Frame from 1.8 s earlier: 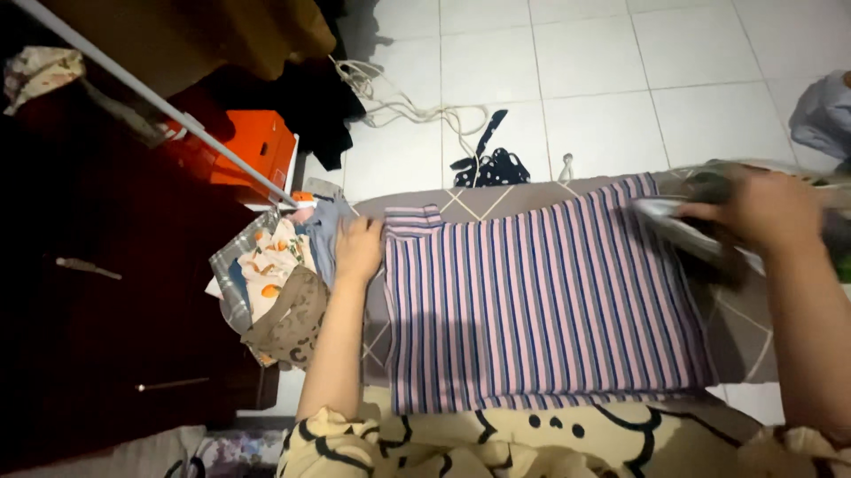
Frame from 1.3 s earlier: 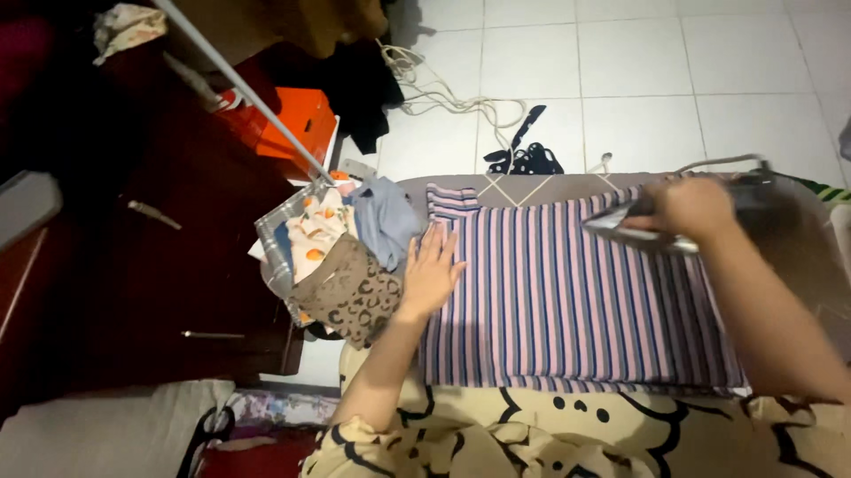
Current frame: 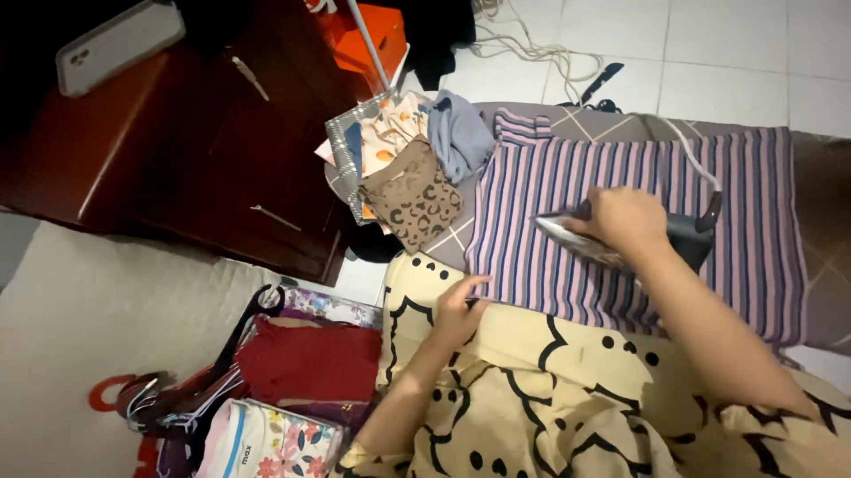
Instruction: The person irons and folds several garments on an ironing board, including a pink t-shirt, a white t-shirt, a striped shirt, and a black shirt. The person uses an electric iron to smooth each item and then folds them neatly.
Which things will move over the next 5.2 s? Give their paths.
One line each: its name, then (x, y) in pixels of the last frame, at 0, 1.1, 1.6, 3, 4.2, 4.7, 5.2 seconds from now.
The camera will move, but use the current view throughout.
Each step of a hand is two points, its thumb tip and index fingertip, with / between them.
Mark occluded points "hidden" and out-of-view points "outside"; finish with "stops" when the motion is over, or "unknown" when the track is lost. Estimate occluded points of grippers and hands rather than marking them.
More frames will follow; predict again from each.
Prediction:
pink and navy striped shirt: (632, 232) (655, 248) (639, 238) (613, 221) (638, 244) (634, 235) (634, 235)
black electric iron: (632, 236) outside outside outside (822, 233) (688, 213) (617, 200)
left hand: (487, 301)/(488, 278) (493, 316)/(509, 291) (477, 319)/(497, 282) (507, 134)/(519, 103) (501, 199)/(504, 184) (481, 220)/(475, 184) (479, 190)/(485, 175)
right hand: (557, 227)/(589, 214) (817, 310)/outside (789, 357)/(791, 355) (732, 151)/(714, 133) (758, 232)/(817, 217) (625, 221)/(670, 208) (549, 209)/(582, 193)

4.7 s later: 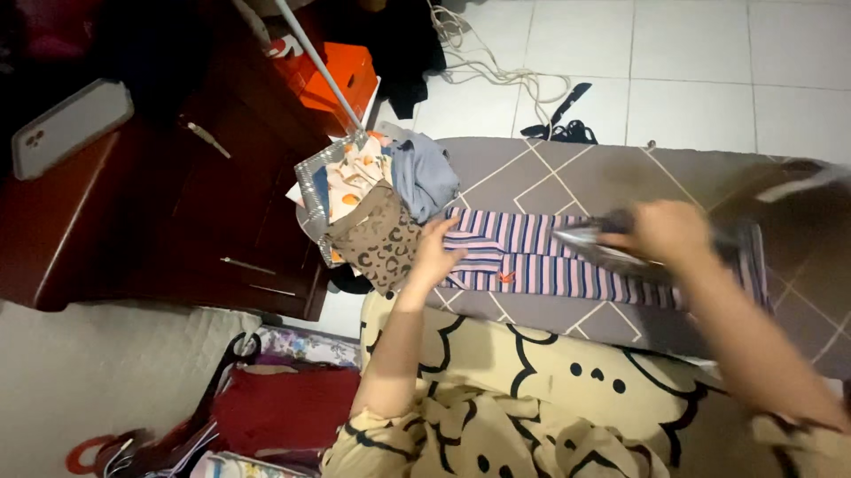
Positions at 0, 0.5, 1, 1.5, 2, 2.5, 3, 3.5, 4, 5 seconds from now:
pink and navy striped shirt: (592, 266) (592, 266) (592, 266) (590, 248) (541, 243) (549, 244) (514, 247) (484, 270) (260, 422) (270, 439)
black electric iron: (645, 246) (575, 240) outside outside outside outside outside hidden hidden hidden
brown leopard-print garment: (375, 239) (375, 239) (375, 239) (375, 239) (375, 239) (375, 239) (375, 239) (375, 239) (375, 239) (392, 238)
left hand: (461, 252)/(452, 217) (452, 229)/(457, 214) (521, 251)/(507, 209) (619, 249)/(619, 223) (592, 233)/(597, 208) (593, 254)/(587, 223) (479, 245)/(471, 205) (463, 255)/(483, 248) (263, 424)/(213, 410) (320, 394)/(268, 379)
right hand: (597, 247)/(639, 230) (524, 239)/(554, 222) (834, 217)/outside (679, 262)/(705, 246) (593, 256)/(624, 217) (631, 251)/(653, 251) (528, 259)/(549, 233) (523, 278)/(530, 263) (342, 409)/(330, 413) (418, 251)/(433, 221)

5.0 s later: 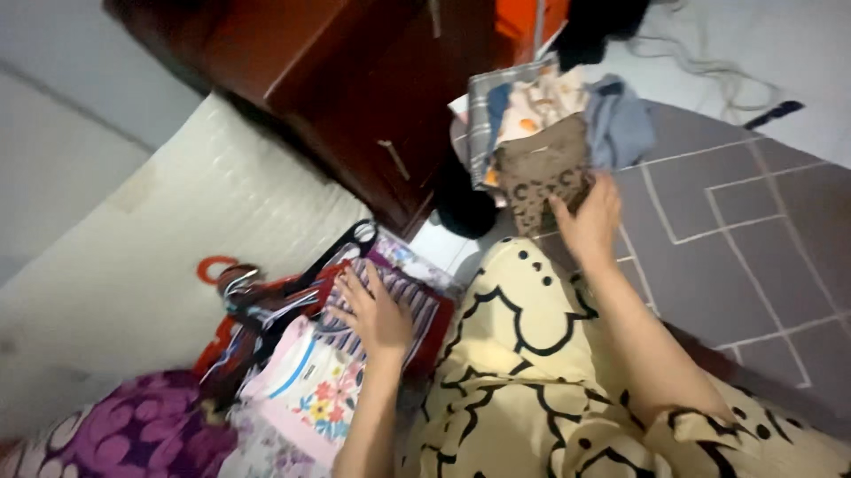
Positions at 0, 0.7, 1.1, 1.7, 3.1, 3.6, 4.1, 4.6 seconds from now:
pink and navy striped shirt: (383, 308) (371, 278) stops
brown leopard-print garment: (545, 173) (503, 240) (375, 329) (358, 324) hidden hidden hidden hidden
cream garment with orange fruit print: (543, 106) (543, 106) (543, 106) (530, 132) (387, 325) (372, 332) (375, 337) (316, 372)
dark blue folded garment: (499, 109) (499, 109) (499, 109) (499, 109) (307, 336) (309, 357) (335, 367) (359, 318)
left hand: (407, 298)/(369, 265) (483, 242)/(461, 202) (351, 336)/(311, 317) (420, 269)/(400, 246) (365, 339)/(354, 318) (334, 353)/(330, 344) (336, 375)/(322, 383) (282, 383)/(267, 353)
right hand: (551, 201)/(580, 175) (535, 242)/(527, 205) (388, 298)/(375, 271) (540, 170)/(563, 151) (402, 306)/(400, 245) (415, 341)/(431, 300) (414, 355)/(411, 349) (373, 374)/(362, 367)

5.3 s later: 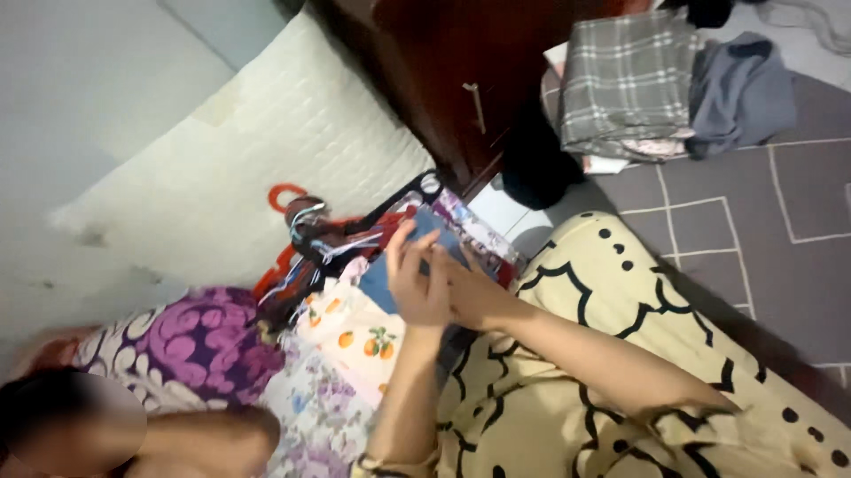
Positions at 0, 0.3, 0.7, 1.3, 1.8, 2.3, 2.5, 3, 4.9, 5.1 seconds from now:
light grey-blue garment: (742, 93) (742, 93) (742, 93) (742, 93) (742, 93) (742, 93) (742, 93) (742, 93) (742, 93) (748, 116)
black shirt: (539, 166) (539, 166) (539, 166) (540, 180) (541, 150) outside outside outside outside (666, 169)
left hand: (439, 254)/(433, 237) (545, 215)/(545, 206) (559, 249)/(544, 245) (536, 179)/(532, 174) (488, 128)/(495, 123) outside outside (809, 189)/(797, 183) (789, 285)/(817, 255) (556, 87)/(566, 88)
right hand: (435, 304)/(417, 273) (616, 222)/(649, 169) (618, 234)/(642, 181) (613, 232)/(636, 179) (608, 229)/(632, 177) (846, 255)/outside outside outside unknown

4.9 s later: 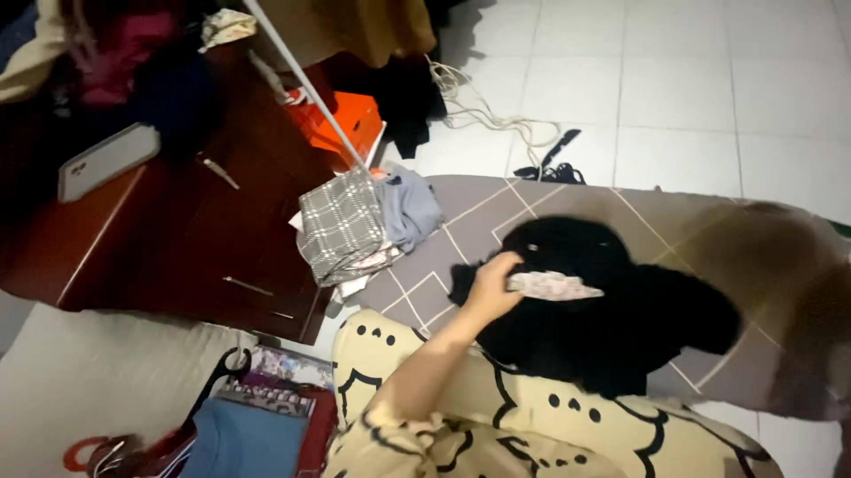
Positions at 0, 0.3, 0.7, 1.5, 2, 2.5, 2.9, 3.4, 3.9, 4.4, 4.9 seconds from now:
light grey-blue garment: (410, 206) (423, 211) (443, 219) (540, 262) (537, 264) (531, 269) (526, 265) (489, 278) (251, 442) outside outside
black shirt: (585, 305) (374, 271) (355, 237) (352, 228) stops
left hand: (519, 287)/(517, 262) (290, 244)/(299, 241) (380, 247)/(370, 210) (515, 272)/(515, 256) (515, 257)/(497, 223) (505, 253)/(481, 227) (503, 249)/(475, 223) (473, 270)/(485, 263) (261, 457)/(209, 458) outside outside

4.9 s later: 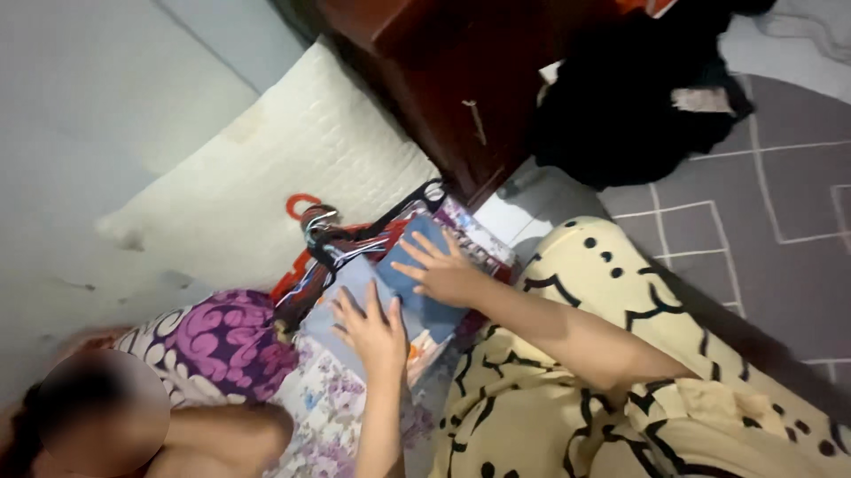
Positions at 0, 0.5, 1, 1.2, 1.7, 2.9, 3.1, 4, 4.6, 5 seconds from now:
black shirt: (638, 100) (638, 100) (785, 188) outside outside outside hidden outside outside outside
left hand: (393, 303)/(369, 284) (623, 163)/(614, 116) outside outside outside unknown
right hand: (420, 295)/(397, 265) (700, 196)/(713, 178) outside outside outside unknown

